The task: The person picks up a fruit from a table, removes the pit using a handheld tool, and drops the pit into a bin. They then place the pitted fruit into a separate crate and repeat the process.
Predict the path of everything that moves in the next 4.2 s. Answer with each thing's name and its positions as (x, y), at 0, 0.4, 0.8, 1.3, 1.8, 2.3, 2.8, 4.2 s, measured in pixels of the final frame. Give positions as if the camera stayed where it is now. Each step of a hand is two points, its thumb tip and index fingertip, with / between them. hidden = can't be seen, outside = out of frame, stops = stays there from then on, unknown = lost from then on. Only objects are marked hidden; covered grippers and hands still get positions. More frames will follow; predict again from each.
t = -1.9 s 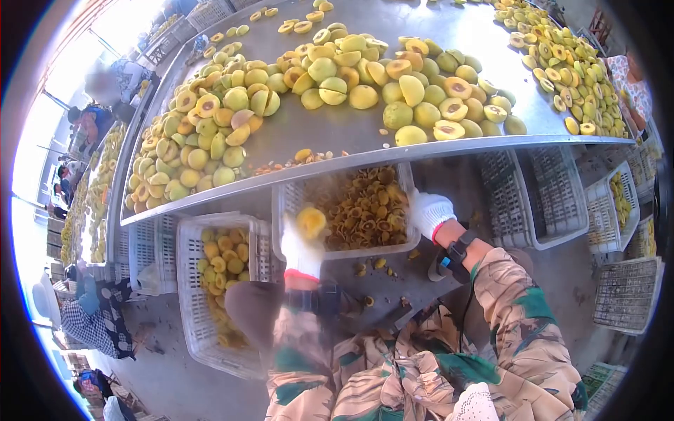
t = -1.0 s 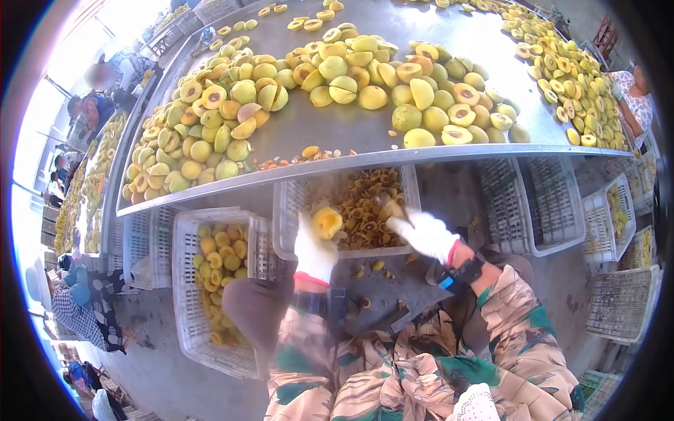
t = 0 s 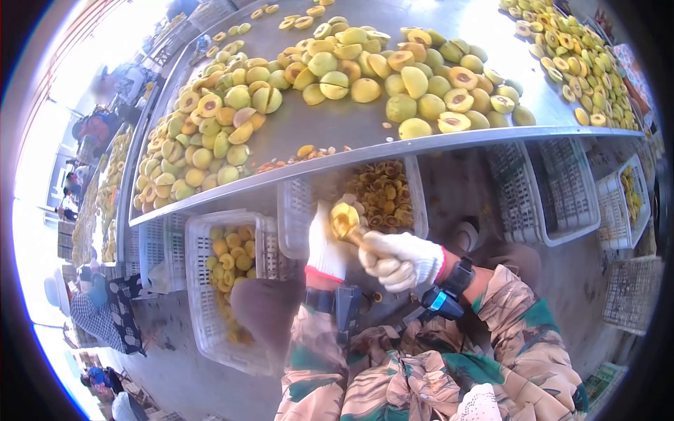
yellow peach half: (343, 219) (233, 258) hidden hidden hidden hidden hidden hidden
wooden-handled pitting tool: (360, 238) (374, 221) (383, 203) (399, 191) (399, 204) (371, 210) (382, 200) (380, 205)
yellow peach half with pit: hidden hidden hidden hidden hidden hidden (251, 118) (361, 237)
pinkish-green peach piece: (244, 117) (244, 117) (240, 114) (313, 140) stops
large orange-yellow peach half: hidden hidden hidden hidden hidden (286, 143) (261, 150) (261, 150)
left hand: (322, 198)/(349, 200) (221, 248)/(227, 236) (233, 120)/(210, 109) (266, 95)/(255, 95) (272, 110)/(274, 101) (258, 130)/(256, 120) (259, 123)/(254, 119) (345, 222)/(351, 210)
right hand: (370, 233)/(373, 260) (368, 224)/(376, 240) (375, 213)/(384, 226) (393, 204)/(399, 217) (390, 214)/(385, 212) (367, 224)/(373, 230) (375, 215)/(382, 222) (371, 219)/(365, 208)

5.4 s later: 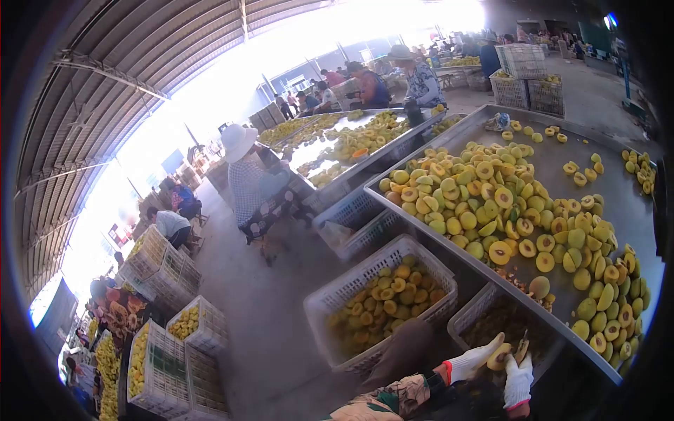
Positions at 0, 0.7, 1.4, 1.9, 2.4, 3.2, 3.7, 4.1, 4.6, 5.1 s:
wooden-handled pitting tool: (521, 350) (519, 393) (516, 363) (510, 365) (519, 372) (511, 363) (513, 363) (523, 368) (528, 367) (511, 364)
yellow peach half with pit: (499, 356) (487, 367) (496, 357) (489, 362) (488, 363) (487, 365) (493, 370) (503, 373) (500, 350) (507, 347)
left hand: (501, 335)/(508, 353) (488, 344)/(498, 362) (490, 338)/(503, 349) (485, 344)/(498, 354) (494, 345)/(502, 357) (486, 348)/(497, 356) (493, 351)/(507, 362) (511, 358)/(513, 361) (492, 328)/(509, 336) (505, 324)/(518, 332)
right hand: (512, 354)/(519, 345) (512, 393)/(512, 390) (502, 367)/(513, 354) (500, 370)/(504, 368) (508, 382)/(513, 376) (495, 369)/(504, 362) (497, 370)/(505, 362) (508, 372)/(514, 366) (517, 370)/(521, 366) (502, 371)/(502, 373)

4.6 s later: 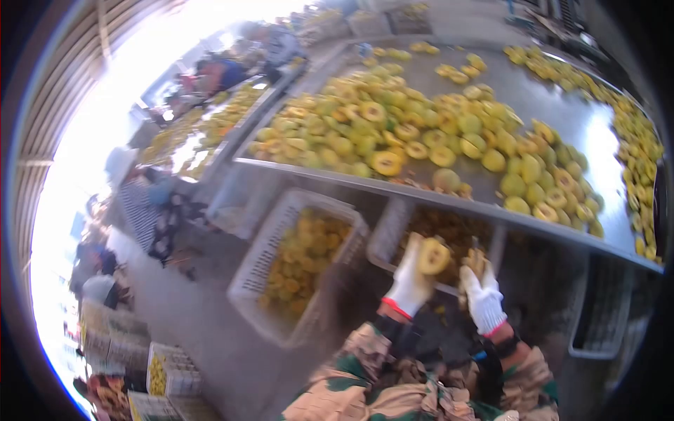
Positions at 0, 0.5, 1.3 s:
wooden-handled pitting tool: (475, 262) (454, 267) (450, 269)
left hand: (411, 238)/(435, 240) (421, 228)/(443, 232) (432, 231)/(448, 239)
right hand: (464, 270)/(467, 265) (446, 278)/(449, 280) (442, 284)/(449, 281)

